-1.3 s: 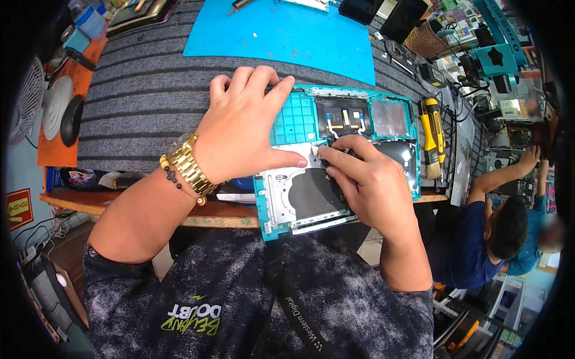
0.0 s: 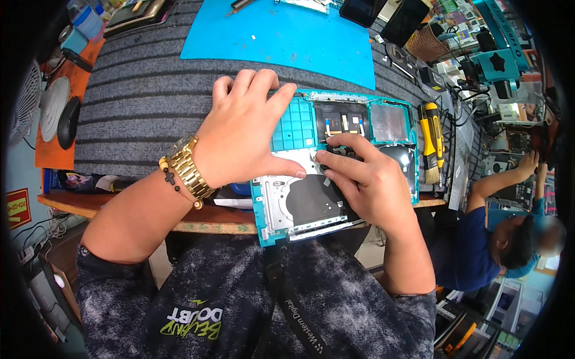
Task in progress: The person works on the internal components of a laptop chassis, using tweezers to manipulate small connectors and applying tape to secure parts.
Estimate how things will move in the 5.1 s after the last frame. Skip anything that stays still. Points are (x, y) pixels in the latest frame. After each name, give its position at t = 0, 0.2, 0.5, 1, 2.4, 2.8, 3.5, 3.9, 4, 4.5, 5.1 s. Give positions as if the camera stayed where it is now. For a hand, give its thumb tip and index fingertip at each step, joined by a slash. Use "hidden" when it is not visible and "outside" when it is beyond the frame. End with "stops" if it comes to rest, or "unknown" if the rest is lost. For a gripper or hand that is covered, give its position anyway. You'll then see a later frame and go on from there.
blue-handled precision tool: hidden hidden hidden hidden hidden hidden hidden hidden hidden (374, 143) (364, 156)
right hand: (329, 174)/(322, 158) (332, 174)/(322, 159) (332, 174)/(323, 158) (328, 171)/(321, 158) (335, 169)/(326, 159) (331, 169)/(323, 156) (331, 168)/(322, 155) (326, 169)/(320, 157) (325, 168)/(319, 156) (341, 158)/(325, 148) (322, 172)/(313, 157)

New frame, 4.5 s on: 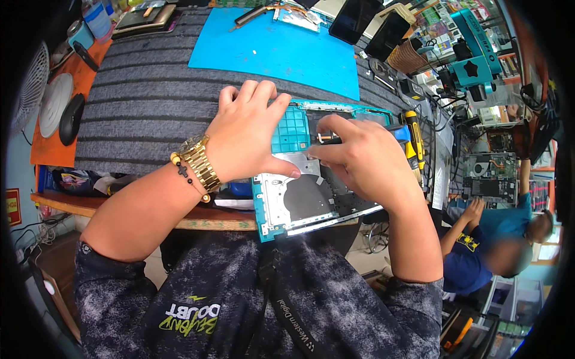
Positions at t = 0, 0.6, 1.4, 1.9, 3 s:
blue-handled precision tool: (359, 146) (351, 158) (340, 174) (348, 140) hidden
right hand: (331, 161)/(316, 152) (314, 173)/(306, 161) (308, 171)/(303, 161) (318, 158)/(307, 152) (316, 172)/(307, 160)

